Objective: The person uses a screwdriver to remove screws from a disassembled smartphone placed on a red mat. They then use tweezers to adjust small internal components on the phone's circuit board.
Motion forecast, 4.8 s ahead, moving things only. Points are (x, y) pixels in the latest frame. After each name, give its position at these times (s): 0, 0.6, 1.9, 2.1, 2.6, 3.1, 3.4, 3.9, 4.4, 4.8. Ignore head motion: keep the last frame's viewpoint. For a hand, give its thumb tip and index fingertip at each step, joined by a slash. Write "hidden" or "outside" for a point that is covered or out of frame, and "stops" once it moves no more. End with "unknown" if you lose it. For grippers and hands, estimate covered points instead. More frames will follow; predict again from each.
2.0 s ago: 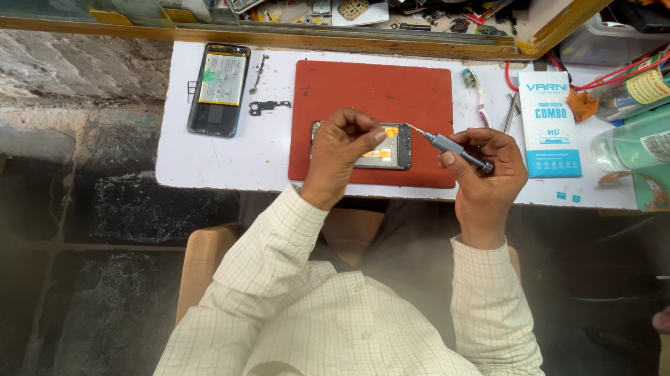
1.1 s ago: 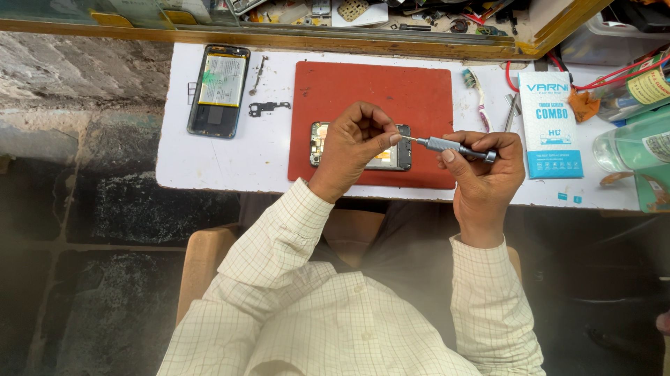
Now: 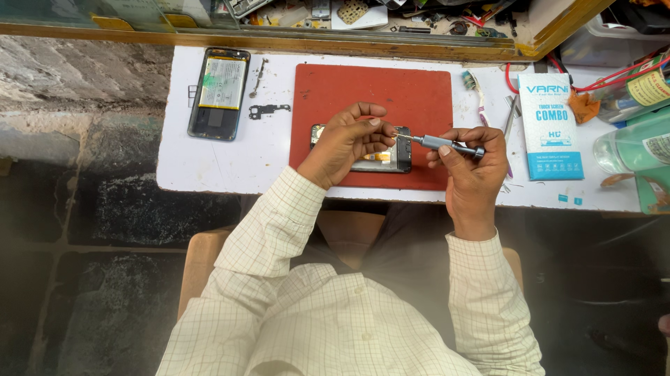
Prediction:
silver-gray precision screwdriver: (442, 144) (443, 142) (449, 171) (444, 170) (424, 157) (425, 158) (427, 156) (429, 153) stops
left hand: (376, 118)/(381, 112) (373, 120)/(382, 112) (379, 176)/(383, 164) (368, 177)/(398, 162) (375, 187)/(400, 169) (377, 175)/(389, 157) (377, 175)/(375, 138) (336, 175)/(331, 118) stops
right hand: (445, 144)/(467, 136) (447, 144)/(467, 135) (446, 177)/(460, 165) (441, 173)/(452, 158) (418, 160)/(414, 139) (420, 161)/(416, 144) (415, 155)/(422, 143) (414, 158)/(417, 139) (423, 152)/(445, 126) (416, 173)/(447, 144)

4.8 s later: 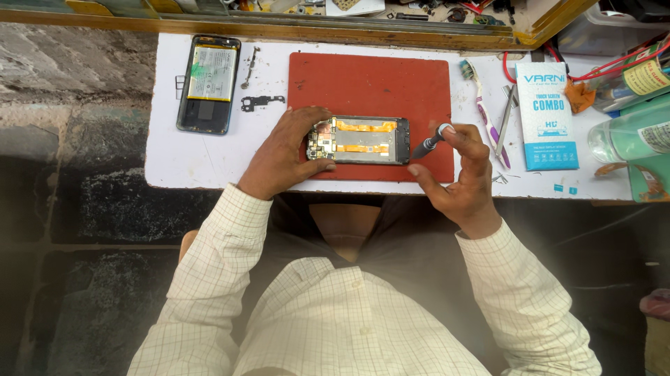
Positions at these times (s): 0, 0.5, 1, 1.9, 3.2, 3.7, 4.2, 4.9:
silver-gray precision screwdriver: (429, 143) (430, 149) (431, 149) (429, 144) (467, 150) (463, 147) (463, 145) (465, 139)
left hand: (334, 170)/(327, 114) (333, 169)/(327, 114) (335, 169)/(327, 114) (333, 169)/(328, 115) (301, 83)/(293, 88) (301, 86)/(296, 86) (299, 77)/(296, 70) (304, 78)/(298, 59)
right hand: (414, 166)/(448, 137) (415, 158)/(449, 132) (419, 156)/(450, 139) (428, 152)/(445, 130) (467, 152)/(517, 143) (465, 149)/(512, 141) (466, 147)/(510, 138) (466, 142)/(514, 130)

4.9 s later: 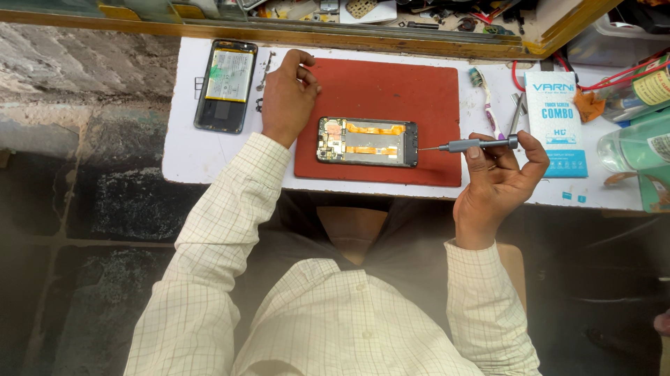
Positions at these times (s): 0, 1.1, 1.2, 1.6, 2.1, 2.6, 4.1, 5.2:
silver-gray precision screwdriver: (470, 145) (473, 137) (468, 130) (440, 127) (439, 128) (439, 130) (441, 130) (455, 133)
left hand: (316, 83)/(311, 65) (335, 104)/(323, 81) (353, 119)/(340, 96) (372, 129)/(364, 102) (379, 136)/(366, 102) (384, 134)/(369, 99) (391, 141)/(378, 110) (334, 142)/(322, 123)
right hand: (472, 147)/(519, 137) (477, 141)/(521, 129) (473, 136)/(519, 123) (438, 134)/(491, 121) (436, 134)/(490, 123) (439, 135)/(487, 128) (428, 137)/(487, 127) (443, 142)/(488, 120)

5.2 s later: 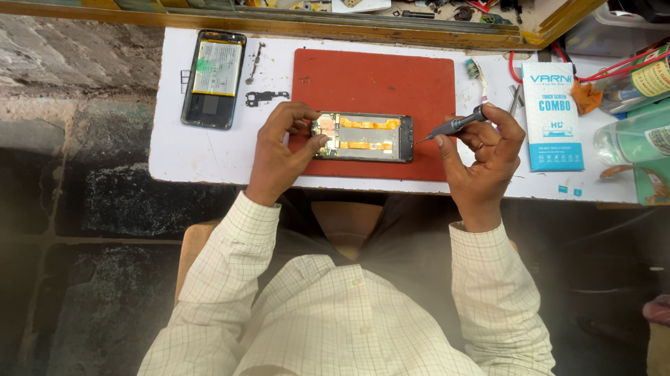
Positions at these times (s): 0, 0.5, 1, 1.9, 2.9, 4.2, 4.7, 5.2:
silver-gray precision screwdriver: (451, 126) (445, 127) (444, 126) (429, 127) stops
left hand: (328, 137)/(315, 118) (325, 138)/(321, 123) (327, 140)/(322, 122) (324, 161)/(322, 119) (322, 164)/(320, 119) (313, 278)/(303, 279) (321, 170)/(311, 156) (313, 108)/(307, 99)
right hand: (439, 136)/(485, 113) (433, 136)/(474, 110) (431, 137)/(470, 109) (420, 143)/(446, 113) (422, 142)/(449, 110) (426, 132)/(447, 107) (425, 136)/(445, 111) (425, 136)/(453, 109)

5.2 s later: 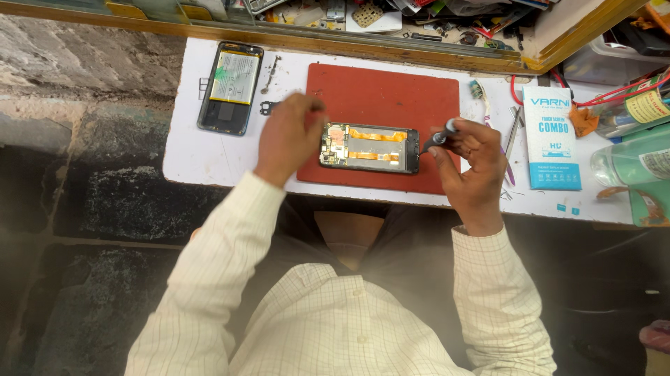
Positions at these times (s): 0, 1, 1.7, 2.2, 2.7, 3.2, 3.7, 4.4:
silver-gray precision screwdriver: (439, 138) (482, 137) (463, 143) (465, 142) (462, 142) (473, 143) (456, 132) (449, 132)
left hand: (325, 117)/(321, 109) (331, 75)/(326, 78) (398, 145)/(389, 138) (404, 147)/(394, 139) (403, 146)/(392, 138) (402, 142)/(394, 133) (342, 161)/(334, 135) (342, 163)/(334, 136)
right hand: (431, 147)/(460, 123) (472, 141)/(526, 130) (452, 150)/(510, 137) (456, 148)/(512, 137) (448, 148)/(505, 141) (461, 148)/(520, 139) (445, 141)/(483, 117) (439, 140)/(471, 114)

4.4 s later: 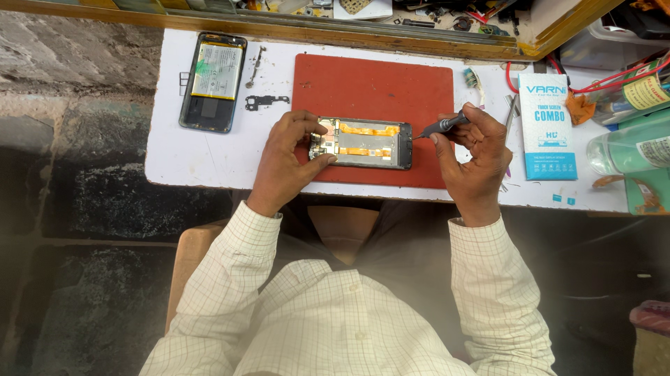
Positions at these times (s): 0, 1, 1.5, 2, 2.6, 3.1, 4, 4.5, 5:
silver-gray precision screwdriver: (444, 125) (439, 122) (429, 121) (436, 120) (436, 122) (434, 119) (429, 120) (427, 120) (450, 122)
left hand: (332, 160)/(323, 132) (335, 164)/(325, 129) (333, 161)/(325, 129) (333, 162)/(325, 130) (333, 164)/(323, 130) (334, 162)/(325, 130) (308, 106)/(302, 97) (316, 83)/(307, 82) (317, 70)/(307, 70)
right hand: (434, 134)/(467, 107) (421, 126)/(459, 99) (420, 133)/(445, 103) (419, 126)/(451, 99) (417, 126)/(450, 100) (426, 131)/(452, 102) (418, 129)/(442, 103) (418, 133)/(439, 97) (433, 130)/(477, 106)

